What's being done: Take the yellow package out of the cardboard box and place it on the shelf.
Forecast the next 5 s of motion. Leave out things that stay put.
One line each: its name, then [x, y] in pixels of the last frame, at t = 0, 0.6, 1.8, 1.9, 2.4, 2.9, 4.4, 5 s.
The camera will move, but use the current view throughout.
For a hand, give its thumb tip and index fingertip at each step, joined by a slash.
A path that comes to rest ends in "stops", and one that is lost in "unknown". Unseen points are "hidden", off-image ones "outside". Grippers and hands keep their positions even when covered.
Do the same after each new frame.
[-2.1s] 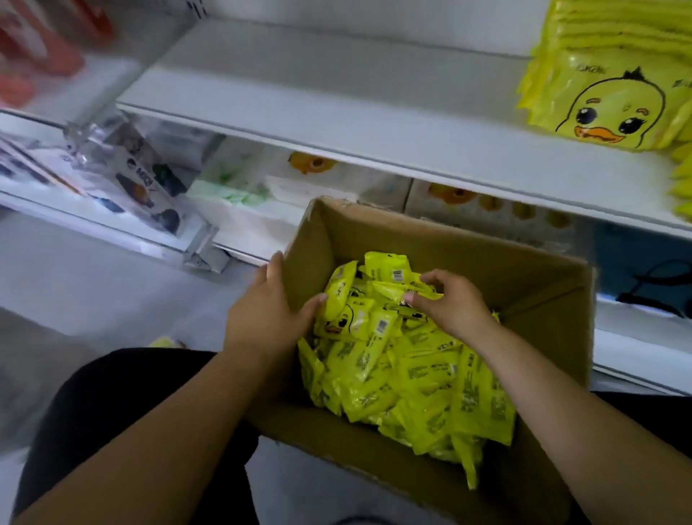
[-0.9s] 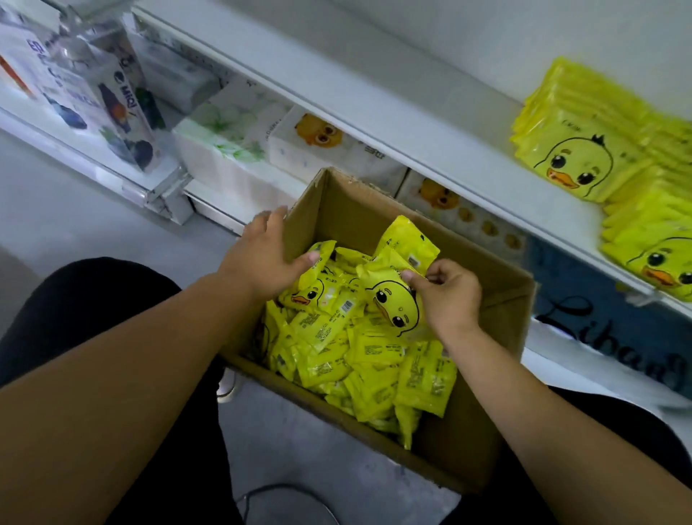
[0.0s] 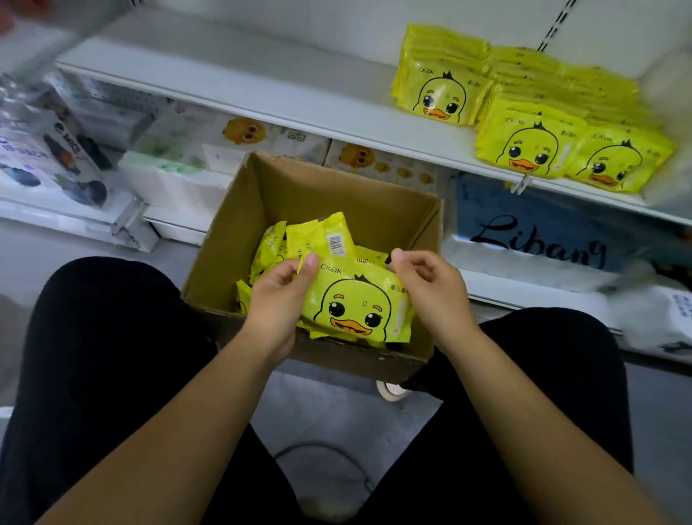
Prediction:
yellow duck wipes packet: [357, 304] [341, 282] [342, 233] [341, 231] [319, 216] [356, 155] [444, 101] [444, 101]
yellow duck wipes packet: [322, 244] [296, 228] [313, 270] [313, 270] [343, 258] [410, 211] [425, 176] [358, 218]
left hand: [319, 255]/[326, 271] [284, 239]/[299, 239] [281, 232]/[300, 241] [279, 231]/[295, 239] [316, 221]/[309, 218] [349, 154]/[346, 155] [385, 129]/[382, 158] [305, 193]/[324, 199]
right hand: [392, 253]/[391, 261] [390, 241]/[384, 250] [398, 218]/[377, 223] [396, 215]/[375, 222] [370, 211]/[381, 205] [415, 206]/[427, 193] [470, 143]/[451, 156] [410, 184]/[396, 187]

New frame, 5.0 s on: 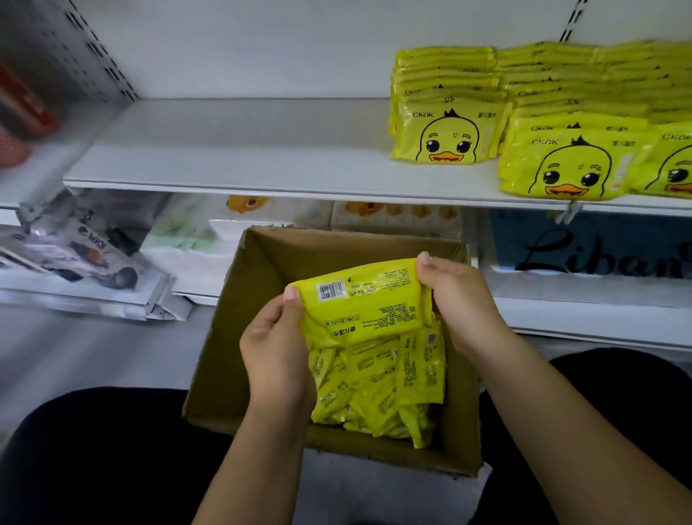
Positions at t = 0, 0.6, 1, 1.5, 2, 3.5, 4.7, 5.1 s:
yellow duck wipes packet: [362, 302] [367, 283] [379, 297] [383, 286] [382, 298] [420, 181] [446, 149] [446, 149]
left hand: [294, 289]/[315, 292] [311, 306]/[324, 310] [323, 306]/[336, 328] [321, 303]/[334, 329] [341, 290]/[345, 296] [409, 181]/[404, 173] [397, 181]/[376, 168] [291, 307]/[244, 287]
right hand: [418, 250]/[403, 253] [411, 267]/[397, 270] [435, 268]/[433, 303] [446, 255]/[439, 244] [439, 262]/[436, 283] [497, 182]/[512, 166] [449, 213]/[455, 207] [366, 304]/[383, 318]

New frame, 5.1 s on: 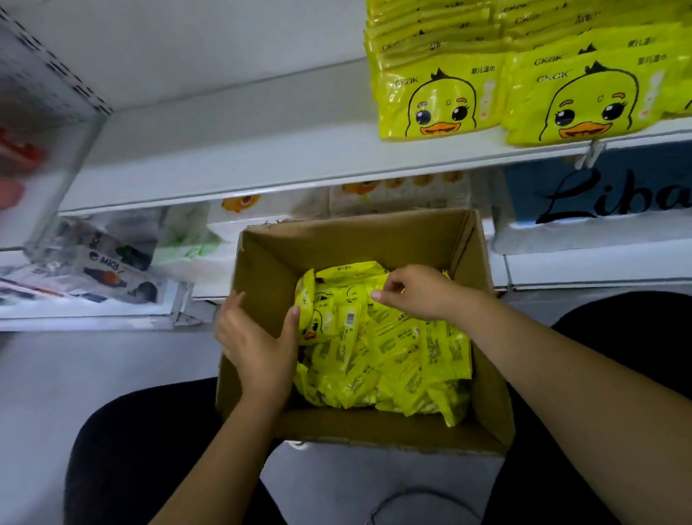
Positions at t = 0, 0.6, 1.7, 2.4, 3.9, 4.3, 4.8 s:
yellow duck wipes packet: hidden hidden [370, 345] [363, 341] [349, 355] [340, 341] [320, 336]
yellow duck wipes packet: hidden hidden hidden hidden [431, 395] [428, 385] [402, 394]
left hand: [295, 309]/[244, 297] [264, 329]/[223, 337] [263, 352]/[216, 337] [265, 348]/[215, 335] [312, 387]/[329, 414] [287, 369]/[313, 368] [242, 355]/[270, 381]
right hand: [371, 294]/[392, 303] [377, 299]/[430, 281] [368, 336]/[399, 311] [356, 354]/[392, 328] [410, 308]/[395, 324] [419, 308]/[398, 319] [400, 323]/[407, 342]

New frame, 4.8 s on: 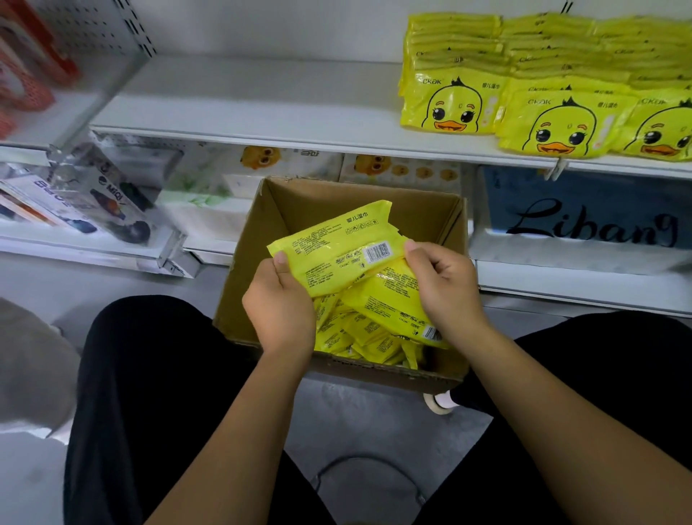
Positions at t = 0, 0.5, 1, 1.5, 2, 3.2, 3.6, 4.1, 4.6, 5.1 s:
yellow duck wipes packet: [338, 249] [332, 244] [345, 278] [350, 291] [370, 285] [387, 266] [412, 236] [452, 118] [449, 114] [456, 113]
yellow duck wipes packet: [396, 303] [389, 299] [428, 310] [430, 311] [451, 314] [469, 303] [492, 273] [488, 239] [458, 213] [461, 215]
left hand: [272, 250]/[287, 281] [267, 252]/[289, 276] [289, 250]/[307, 255] [284, 248]/[285, 283] [352, 290]/[338, 264] [351, 257]/[349, 283] [371, 207]/[377, 224] [422, 78]/[421, 103] [432, 119]/[412, 106] [425, 122]/[396, 115]
right hand: [409, 240]/[405, 269] [402, 242]/[399, 269] [402, 244]/[420, 281] [397, 262]/[424, 287] [417, 245]/[428, 273] [441, 249]/[437, 258] [470, 221]/[466, 224] [471, 186]/[489, 153] [445, 163]/[480, 127] [461, 158]/[485, 141]

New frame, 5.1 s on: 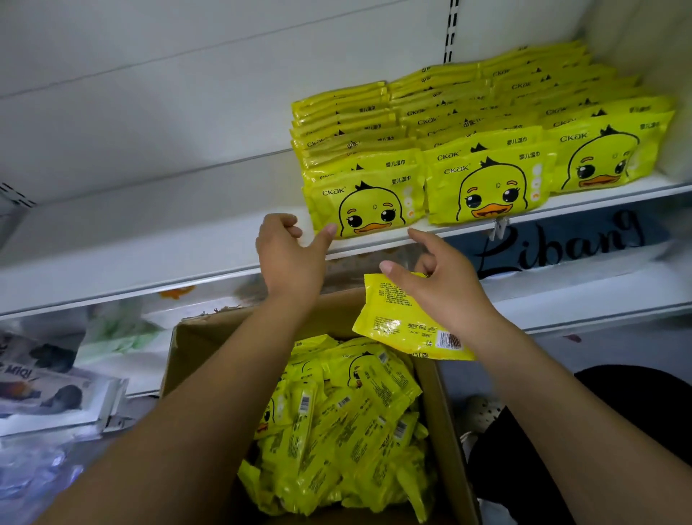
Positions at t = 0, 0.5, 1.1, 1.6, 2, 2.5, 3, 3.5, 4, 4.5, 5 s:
yellow duck wipes packet: [411, 320] [369, 439] [274, 506] [250, 452] [255, 448] [253, 481] [251, 463] [252, 325] [232, 179] [246, 143] [256, 139]
left hand: [335, 224]/[301, 223] [304, 394]/[325, 406] [175, 514]/[192, 503] [174, 485]/[200, 459] [191, 497]/[183, 479] [175, 505]/[199, 495] [152, 455]/[164, 488] [216, 346]/[205, 330] [209, 192]/[191, 186] [224, 139]/[214, 132] [240, 137]/[216, 142]
right hand: [387, 259]/[409, 224] [351, 368]/[352, 369] [305, 418]/[311, 422] [312, 406]/[311, 415] [304, 386]/[310, 380] [292, 401]/[296, 414] [299, 361]/[318, 393] [272, 281]/[280, 267] [291, 210]/[307, 190] [294, 210]/[317, 147] [297, 212]/[321, 153]

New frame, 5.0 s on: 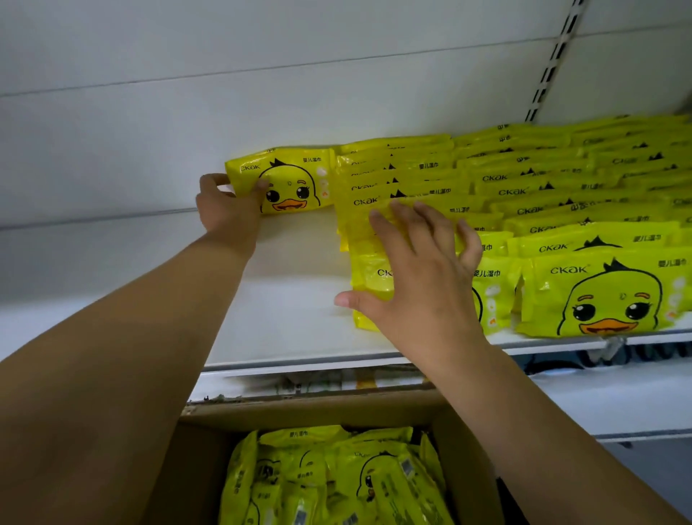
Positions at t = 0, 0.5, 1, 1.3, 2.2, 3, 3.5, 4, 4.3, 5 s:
yellow duck wipes packet: hidden hidden hidden hidden [277, 520] outside [234, 463] [234, 405] [228, 398] [226, 358]
yellow duck wipes packet: hidden hidden hidden hidden outside outside outside [200, 479] [205, 463] [211, 446]
left hand: [264, 177]/[232, 179] [240, 284]/[228, 272] outside outside outside outside [131, 442]/[204, 440] [140, 370]/[183, 369] [122, 376]/[178, 360] [137, 373]/[180, 365]
right hand: [336, 295]/[376, 219] [322, 381]/[336, 320] outside outside outside/[317, 522] outside [329, 403]/[312, 403] [311, 350]/[315, 385] [290, 340]/[281, 353] [298, 360]/[288, 383]

